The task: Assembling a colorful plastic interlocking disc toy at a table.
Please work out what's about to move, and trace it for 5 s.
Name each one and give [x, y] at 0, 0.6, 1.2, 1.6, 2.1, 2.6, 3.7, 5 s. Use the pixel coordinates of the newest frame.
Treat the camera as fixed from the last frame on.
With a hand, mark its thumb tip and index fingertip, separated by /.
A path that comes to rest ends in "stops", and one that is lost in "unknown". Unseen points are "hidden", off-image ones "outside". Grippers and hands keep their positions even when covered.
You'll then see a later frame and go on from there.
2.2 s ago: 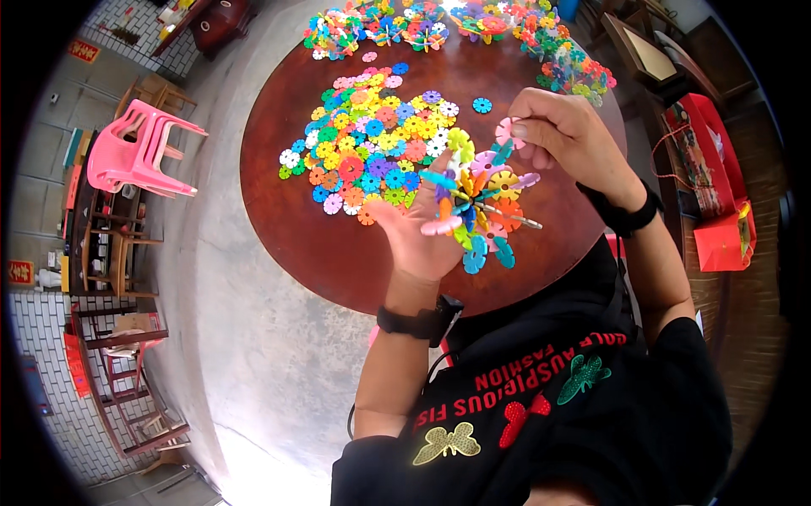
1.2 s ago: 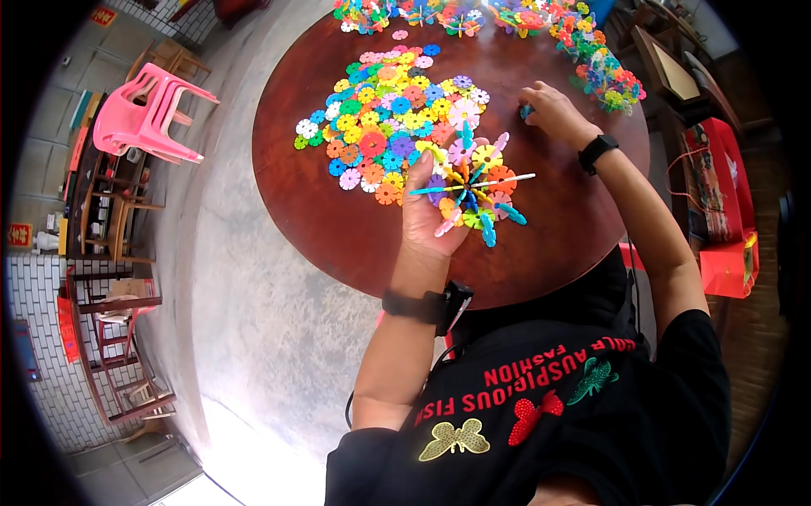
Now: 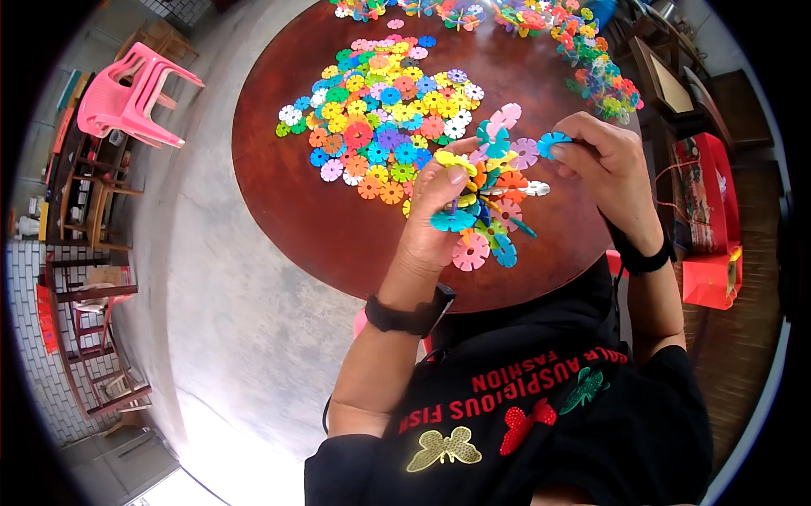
multicolored interlocking disc assembly: [485, 196] [497, 204] [498, 206] [499, 206] [496, 205] [482, 205] [474, 206] [490, 212]
light blue plastic disc: [554, 145] [562, 151] [562, 153] [562, 152] [561, 152] [558, 156] [550, 156] [550, 180]
left hand: [460, 162]/[479, 137] [487, 178]/[498, 141] [493, 185]/[499, 143] [493, 185]/[501, 144] [493, 187]/[501, 145] [423, 149]/[496, 143] [416, 155]/[491, 154] [469, 170]/[497, 161]

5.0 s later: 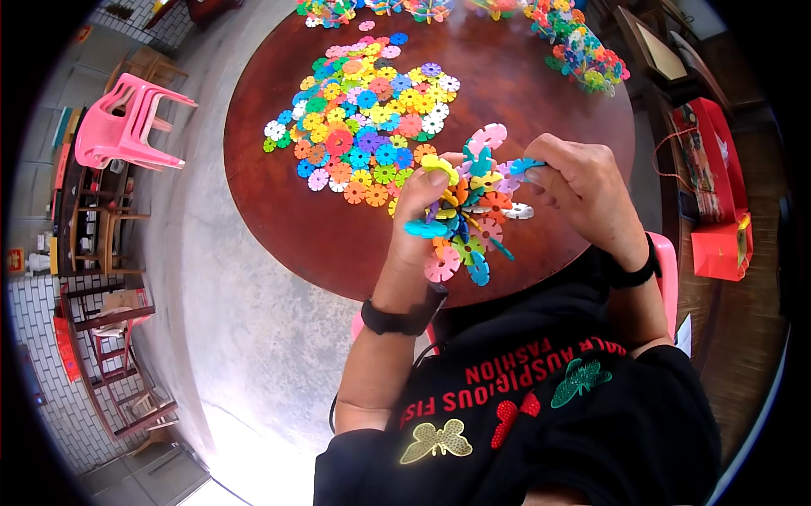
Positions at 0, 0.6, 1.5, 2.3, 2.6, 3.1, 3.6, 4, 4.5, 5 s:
multicolored interlocking disc assembly: [466, 206] [399, 166] [399, 169] [353, 165] [359, 166] [376, 170] [395, 171] [417, 177] [436, 188] [447, 190]
light blue plastic disc: [526, 166] [397, 91] [398, 88] [328, 93] [334, 93] [363, 90] [394, 86] [445, 94] [481, 108] [481, 113]
lavender plastic disc: hidden hidden [505, 114] [504, 150] [504, 150] [504, 150] [504, 150] [504, 150] hidden hidden
orange plastic disc: hidden hidden hidden [427, 152] [429, 156] [477, 108] [461, 103] [500, 120] [523, 137] [525, 147]
left hand: [437, 167]/[472, 153] [307, 166]/[381, 107] [319, 170]/[395, 109] [284, 174]/[333, 111] [286, 178]/[339, 114] [301, 171]/[379, 109] [316, 165]/[402, 110] [385, 195]/[398, 114] [419, 208]/[419, 115] [422, 203]/[436, 126]
right hand: [529, 170]/[540, 162] [465, 81]/[448, 71] [511, 112]/[518, 105] [494, 127]/[489, 118] [431, 154]/[426, 139] [480, 106]/[473, 95] [467, 95]/[465, 83] [507, 115]/[497, 103] [528, 137]/[527, 128] [534, 147]/[541, 141]

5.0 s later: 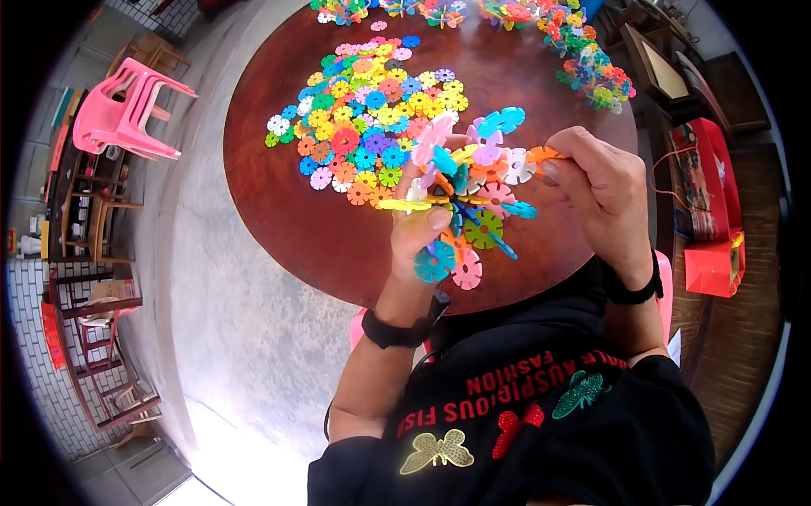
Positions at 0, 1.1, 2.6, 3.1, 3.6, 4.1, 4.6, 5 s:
multicolored interlocking disc assembly: [463, 196] [471, 200] [402, 165] [445, 189] [443, 195] [450, 202] [467, 208] [450, 202]
light blue plastic disc: [502, 121] [428, 131] [317, 157] [388, 118] [392, 122] [420, 132] [448, 142] [420, 125]
lavender plastic disc: hidden hidden [523, 170] [524, 133] [520, 149] [532, 166] [538, 175] [529, 173]
orange plastic disc: [542, 158] [474, 114] [393, 94] [452, 99] [458, 108] [487, 123] [507, 138] [486, 121]
left hand: [439, 207]/[452, 130] [377, 164]/[444, 123] [332, 162]/[392, 103] [413, 190]/[431, 118] [406, 190]/[432, 124] [436, 206]/[458, 132] [455, 208]/[476, 143] [427, 190]/[460, 134]
right hand: [551, 159]/[558, 153] [488, 115]/[480, 112] [523, 166]/[527, 151] [537, 134]/[535, 118] [538, 140]/[528, 120] [537, 167]/[550, 159] [545, 170]/[560, 160] [540, 171]/[545, 164]

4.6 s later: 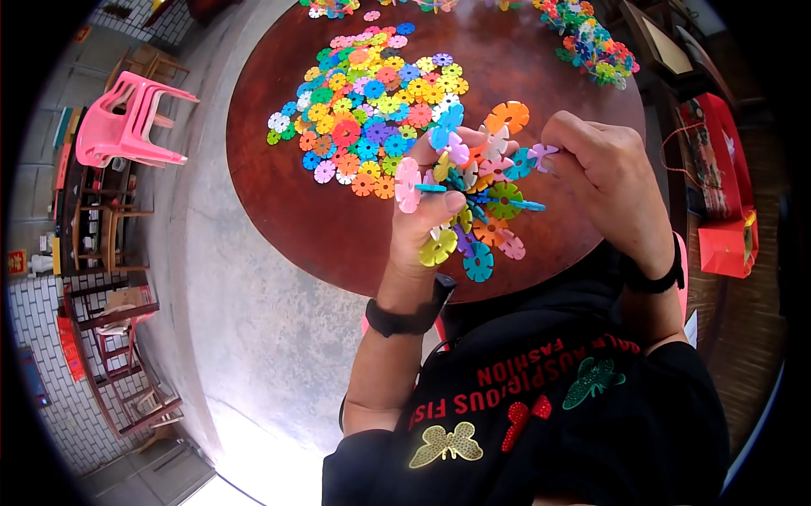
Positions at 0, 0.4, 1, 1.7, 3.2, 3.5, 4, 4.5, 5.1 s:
multicolored interlocking disc assembly: [470, 192] [452, 188] [427, 175] [391, 141] [356, 133] [371, 132] [409, 149] [429, 153] [439, 158]
light blue plastic disc: [446, 126] [416, 111] [374, 109] [315, 120] [278, 144] [298, 139] [325, 132] [345, 136] [357, 138]
lavender plastic disc: [542, 156] [534, 154] [495, 125] [411, 73] [339, 70] [361, 68] [428, 65] [466, 74] [488, 83]
orange plastic disc: [507, 119] [483, 103] [436, 91] [352, 77] [293, 102] [312, 93] [358, 76] [387, 77] [408, 81]
dark blue plastic disc: [485, 188] [485, 188] [485, 188] [485, 188] [485, 188] [487, 189] [522, 98] [522, 108] [540, 125]
left hand: [457, 193]/[476, 126] [427, 177]/[459, 117] [396, 169]/[419, 108] [347, 143]/[362, 98] [335, 138]/[348, 105] [359, 140]/[368, 103] [392, 161]/[421, 98] [415, 169]/[430, 104] [438, 183]/[425, 108]
right hand: [549, 149]/[564, 139] [544, 150]/[548, 144] [510, 130]/[513, 121] [507, 160]/[505, 148] [518, 142]/[515, 131] [500, 190]/[490, 172] [534, 95]/[532, 87] [532, 102]/[538, 92] [547, 122]/[558, 111]

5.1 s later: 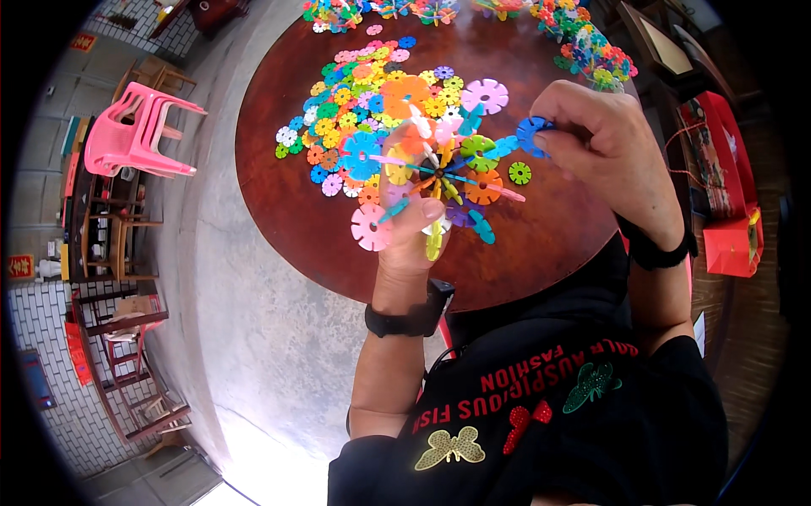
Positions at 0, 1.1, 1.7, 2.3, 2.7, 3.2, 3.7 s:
multicolored interlocking disc assembly: [438, 172] [435, 162] [436, 166] [460, 158] [457, 185] [423, 171] [431, 169]
light blue plastic disc: [360, 154] [369, 126] [367, 125] [393, 138] [412, 224] [398, 224] [392, 221]
lavender plastic disc: [484, 97] [463, 98] [474, 93] [470, 63] [421, 106] [362, 113] [382, 106]
orange plastic disc: [407, 97] [410, 100] [409, 88] [410, 76] [389, 156] [352, 173] [358, 166]
dark blue plastic disc: [535, 137] [502, 116] [515, 127] [517, 87] [468, 105] [405, 90] [430, 88]
left hand: [437, 197]/[425, 123] [396, 140]/[448, 119] [445, 179]/[461, 134] [417, 213]/[426, 116] [386, 161]/[459, 120] [373, 178]/[406, 120] [385, 162]/[406, 125]
right hand: [542, 134]/[552, 122] [502, 103]/[501, 103] [520, 112]/[525, 108] [516, 73]/[509, 71] [463, 88]/[452, 81] [531, 166]/[523, 152] [532, 174]/[529, 158]

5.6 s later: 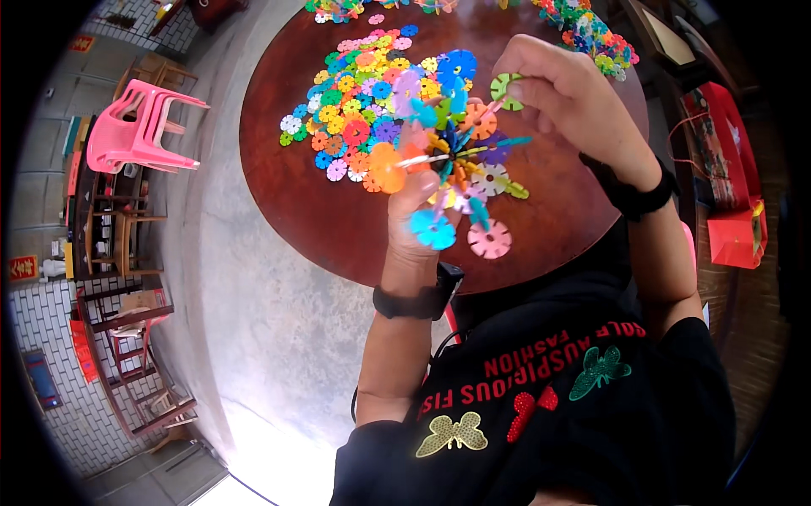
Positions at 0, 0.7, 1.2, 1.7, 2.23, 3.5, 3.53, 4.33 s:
multicolored interlocking disc assembly: [451, 156] [437, 156] [366, 152] [385, 146] [393, 150] [445, 162] [446, 164] [457, 175]
light blue plastic disc: [432, 229] [481, 220] [413, 196] [440, 192] [441, 204] [484, 235] [485, 237] [476, 250]
lavender plastic disc: [405, 92] [378, 178] [312, 201] [337, 180] [334, 188] [385, 183] [388, 184] [413, 191]
orange plastic disc: [387, 168] [423, 224] [363, 221] [388, 211] [384, 221] [428, 234] [430, 236] [434, 245]
dark blue plastic disc: [457, 68] [376, 125] [293, 162] [320, 142] [320, 143] [387, 127] [391, 127] [431, 133]
lime green plastic disc: [508, 91] [409, 84] [304, 117] [329, 101] [339, 96] [424, 89] [429, 88] [456, 109]
white plastic disc: hidden hidden [453, 109] [503, 119] [512, 123] [502, 92] [502, 92] [519, 122]
yellow plastic disc: hidden hidden hidden [510, 108] [521, 115] [532, 126] [532, 126] hidden
left hand: [422, 171]/[422, 111] [371, 137]/[411, 106] [309, 160]/[337, 118] [327, 144]/[355, 109] [324, 148]/[366, 106] [390, 129]/[437, 104] [393, 128]/[437, 104] [429, 144]/[456, 112]
right hand: [514, 82]/[515, 74] [430, 49]/[413, 43] [465, 99]/[452, 94] [529, 123]/[520, 114] [520, 117]/[516, 102] [510, 90]/[510, 75] [509, 91]/[510, 76] [527, 118]/[529, 107]

